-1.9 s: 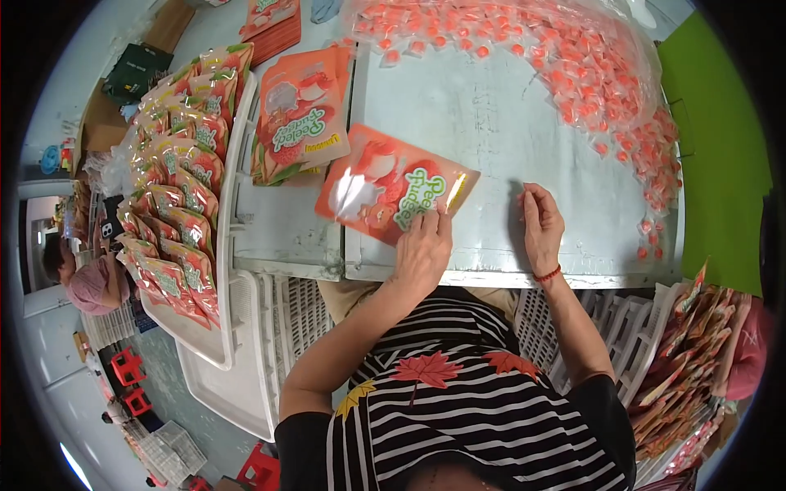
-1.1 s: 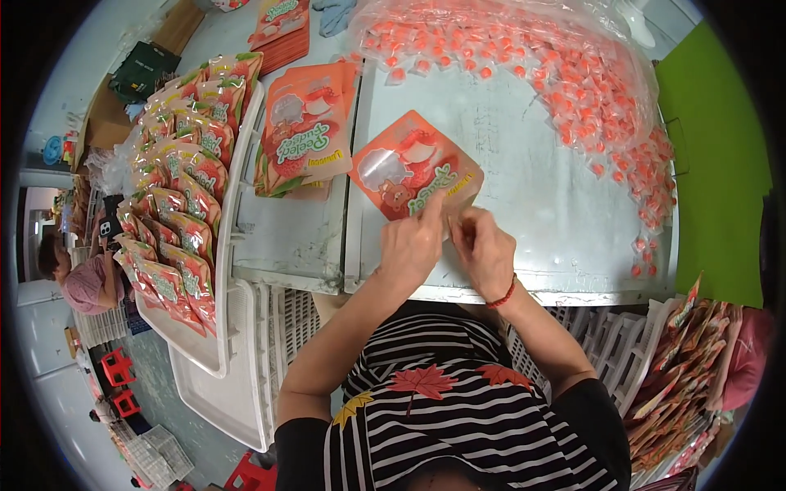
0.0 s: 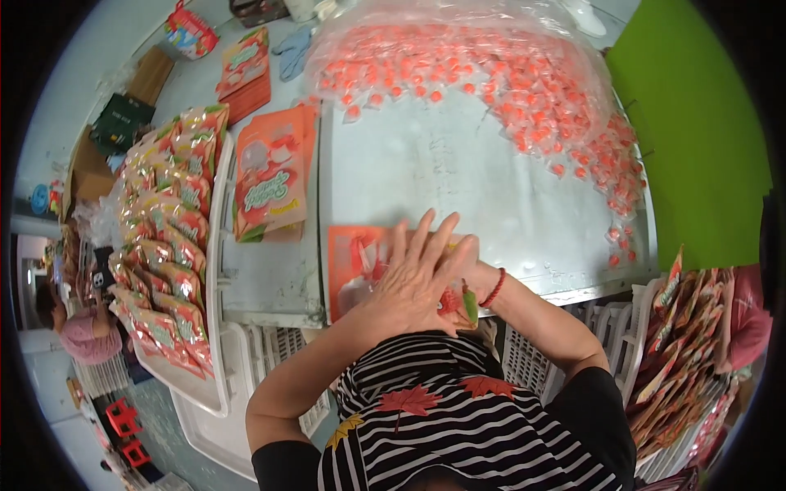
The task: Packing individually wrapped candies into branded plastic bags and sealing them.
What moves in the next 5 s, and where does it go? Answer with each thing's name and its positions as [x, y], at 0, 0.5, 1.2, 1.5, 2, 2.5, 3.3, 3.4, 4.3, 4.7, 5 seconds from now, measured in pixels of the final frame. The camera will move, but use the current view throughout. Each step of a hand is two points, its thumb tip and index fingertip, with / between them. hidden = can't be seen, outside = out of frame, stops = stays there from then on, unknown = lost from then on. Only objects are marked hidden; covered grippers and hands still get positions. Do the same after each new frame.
orange Peeled Fudge pouch: [387, 273] [397, 278] [344, 260] [326, 267] [320, 279] [298, 289] [288, 302] [291, 302] [284, 302] [280, 303] [278, 300]
bunch of wrapped red candies: hidden hidden hidden hidden hidden hidden hidden hidden [372, 185] [367, 221] [371, 237]
left hand: [453, 333]/[465, 241] [449, 298]/[438, 223] [381, 258]/[367, 210] [369, 268]/[338, 217] [355, 280]/[319, 231] [322, 286]/[274, 252] [309, 299]/[258, 271] [310, 300]/[259, 271] [305, 301]/[251, 278] stops
right hand: [439, 231]/[403, 231] [422, 285]/[405, 275] [415, 210]/[409, 214] [436, 78]/[435, 68] [354, 54]/[369, 48] [456, 101]/[446, 81] [362, 182]/[355, 160] [375, 164]/[367, 146] [404, 179]/[405, 160] [354, 234]/[347, 214] [337, 151]/[337, 142]

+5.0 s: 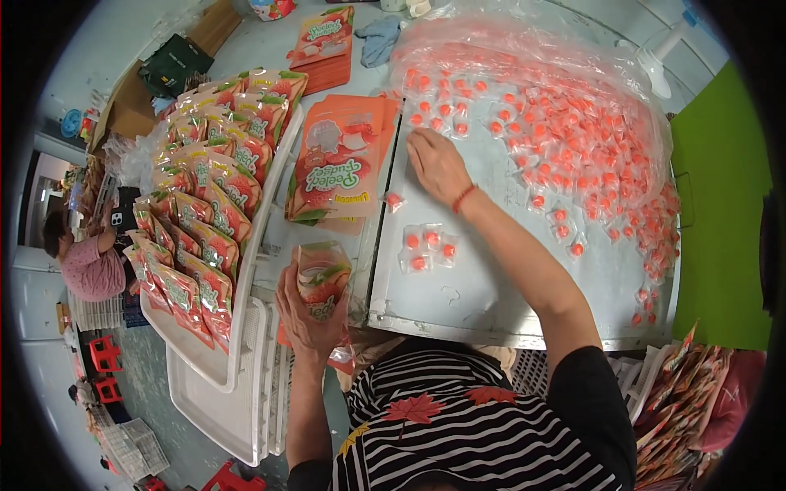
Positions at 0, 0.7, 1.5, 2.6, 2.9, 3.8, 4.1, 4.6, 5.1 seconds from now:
orange Peeled Fudge pouch: [321, 290] [328, 283] [342, 281] [338, 283] [337, 276] hidden hidden [376, 278] [398, 260]
small handful of wrapped red candies: hidden hidden hidden hidden hidden [553, 229] [552, 232] [498, 221] [492, 200]
bunch of wrapped red candies: [426, 247] [406, 250] [438, 241] [438, 241] [438, 241] [438, 241] [438, 241] [438, 241] hidden
left hand: [341, 297]/[293, 265] [347, 291]/[298, 256] [360, 292]/[311, 252] [359, 295]/[312, 256] [360, 290]/[310, 249] unknown
right hand: [412, 154]/[412, 144] [375, 234]/[386, 201] [507, 188]/[509, 169] [430, 204]/[437, 181] [496, 219]/[493, 200] [604, 216]/[591, 203] [577, 240]/[586, 217] [477, 227]/[486, 202] [505, 163]/[495, 187]

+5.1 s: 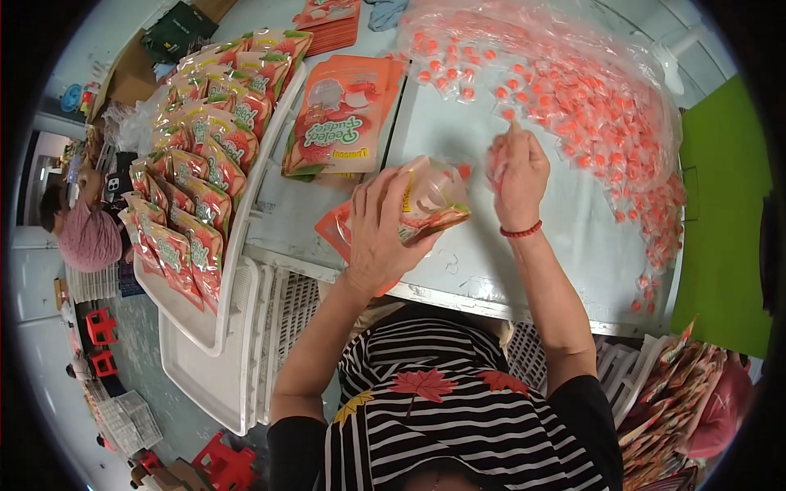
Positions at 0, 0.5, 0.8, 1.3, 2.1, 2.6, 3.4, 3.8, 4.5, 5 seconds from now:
orange Peeled Fudge pouch: [395, 218] [391, 215] [404, 204] [310, 243] [388, 199] [386, 199] [381, 201] [378, 199] [300, 213] [355, 214]
small handful of wrapped red candies: [497, 166] [443, 187] hidden hidden hidden hidden hidden hidden hidden hidden
bunch of wrapped red candies: hidden hidden hidden [429, 190] [479, 112] [454, 159] [443, 187] [436, 195] hidden hidden
left hand: [432, 229]/[409, 172] [431, 227]/[407, 166] [428, 230]/[389, 160] [357, 269]/[274, 217] [423, 211]/[386, 150] [423, 215]/[396, 154] [423, 214]/[395, 158] [422, 213]/[391, 157] [345, 231]/[268, 197] [384, 240]/[307, 191]
right hand: [513, 126]/[501, 151] [448, 156]/[441, 169] [481, 160]/[471, 154] [404, 221]/[406, 188] [479, 97]/[476, 92] [455, 159]/[450, 149] [436, 187]/[445, 171] [439, 189]/[440, 177] [476, 166]/[480, 146] [413, 167]/[421, 164]

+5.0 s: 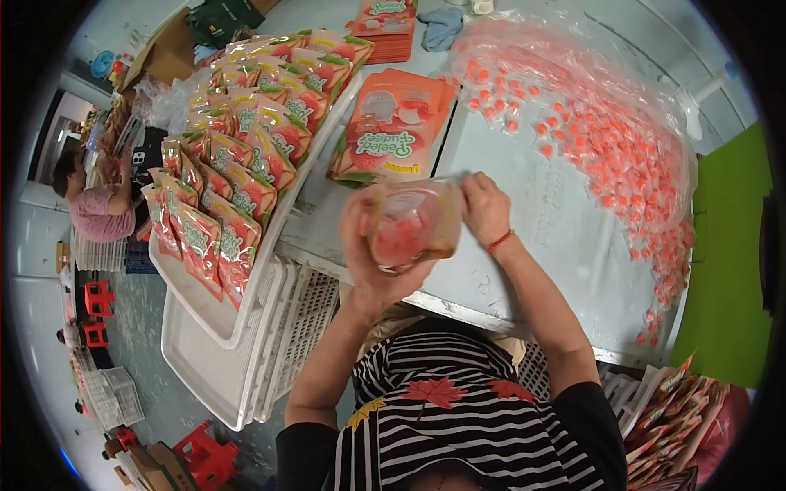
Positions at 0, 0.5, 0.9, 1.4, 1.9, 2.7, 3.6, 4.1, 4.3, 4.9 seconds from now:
orange Peeled Fudge pouch: [409, 226] [449, 203] [443, 200] [450, 242] [449, 252] [422, 260] [166, 282] [191, 246] [200, 248] [200, 248]
left hand: [430, 253]/[368, 197] [472, 229]/[419, 167] [474, 237]/[407, 163] [412, 209]/[431, 208] [416, 223]/[426, 209] [402, 234]/[408, 222] [213, 269]/[191, 245] [198, 242]/[183, 238] [186, 248]/[175, 242] [274, 186]/[260, 165]
right hand: [453, 188]/[461, 187] [504, 152]/[479, 157] [476, 229]/[487, 218] [505, 252]/[521, 240] [493, 233]/[508, 217] [472, 258]/[481, 242] [255, 296]/[247, 284] [429, 206]/[420, 215] [415, 216]/[407, 222] [456, 247]/[450, 250]

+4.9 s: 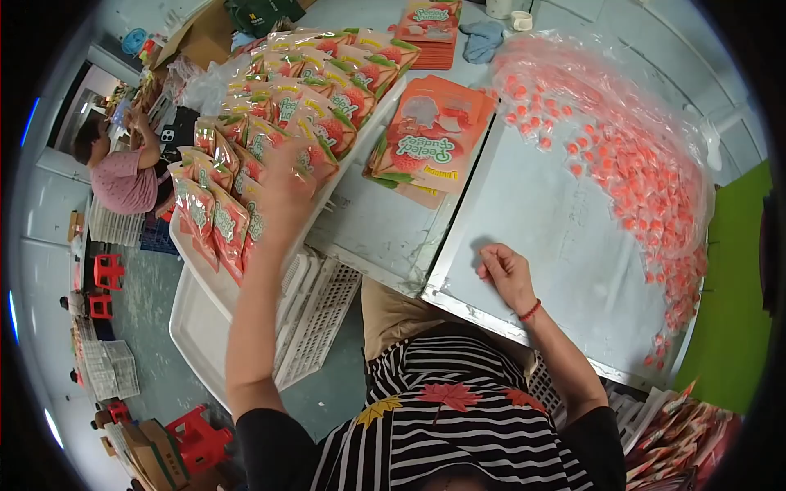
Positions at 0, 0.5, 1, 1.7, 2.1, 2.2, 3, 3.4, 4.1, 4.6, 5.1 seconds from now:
orange Peeled Fudge pouch: [430, 137] [431, 132] [435, 139] [490, 178] [478, 190] [493, 194] [480, 237] [442, 239] [401, 261] [396, 267] [396, 259]
left hand: [310, 177]/[297, 154] [396, 178]/[410, 158] [425, 181]/[417, 177] [475, 204]/[467, 199] [503, 239]/[513, 211] [508, 245]/[523, 219] [527, 289]/[553, 241] [480, 258]/[493, 208] [436, 269]/[423, 217] [426, 271]/[410, 219] [427, 263]/[411, 212]
right hand: [483, 254]/[477, 257] [479, 263]/[476, 264] [477, 261]/[474, 260] [504, 221]/[502, 224] [506, 236]/[509, 247] [521, 229]/[512, 237] [522, 233]/[499, 223] [597, 183]/[603, 172] [587, 224]/[599, 203] [593, 239]/[596, 221] [526, 211]/[542, 184]

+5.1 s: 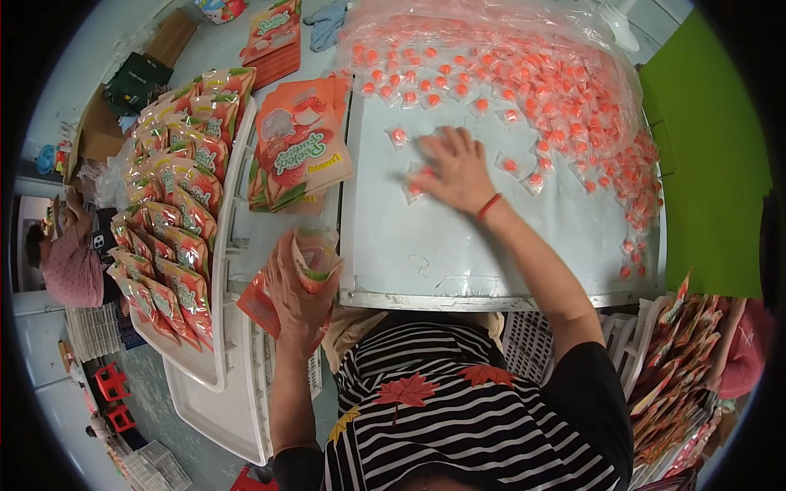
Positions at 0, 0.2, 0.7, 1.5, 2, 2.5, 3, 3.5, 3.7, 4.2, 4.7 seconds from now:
orange Peeled Fudge pouch: [295, 280] [295, 287] [295, 280] [294, 279] [293, 280] [296, 279] [294, 280] [302, 269] [303, 273] [303, 274] [307, 269]
bunch of wrapped red candies: [436, 166] [406, 197] [408, 204] stops
small handful of wrapped red candies: hidden hidden hidden hidden hidden hidden hidden [531, 167] [534, 165] [516, 189] [484, 181]
left hand: [333, 268]/[289, 231] [332, 271]/[287, 235] [331, 269]/[285, 232] [328, 271]/[280, 235] [327, 271]/[279, 236] [327, 268]/[283, 231] [320, 275]/[275, 239] [334, 264]/[289, 224] stops
right hand: [419, 174]/[427, 141] [381, 211]/[387, 185] [379, 127]/[387, 92] [480, 75]/[457, 78] [473, 88]/[465, 81] [401, 133]/[402, 110] [497, 112]/[489, 106] [562, 155]/[555, 146] [556, 136]/[556, 126] [591, 161]/[574, 150] [465, 197]/[474, 164]

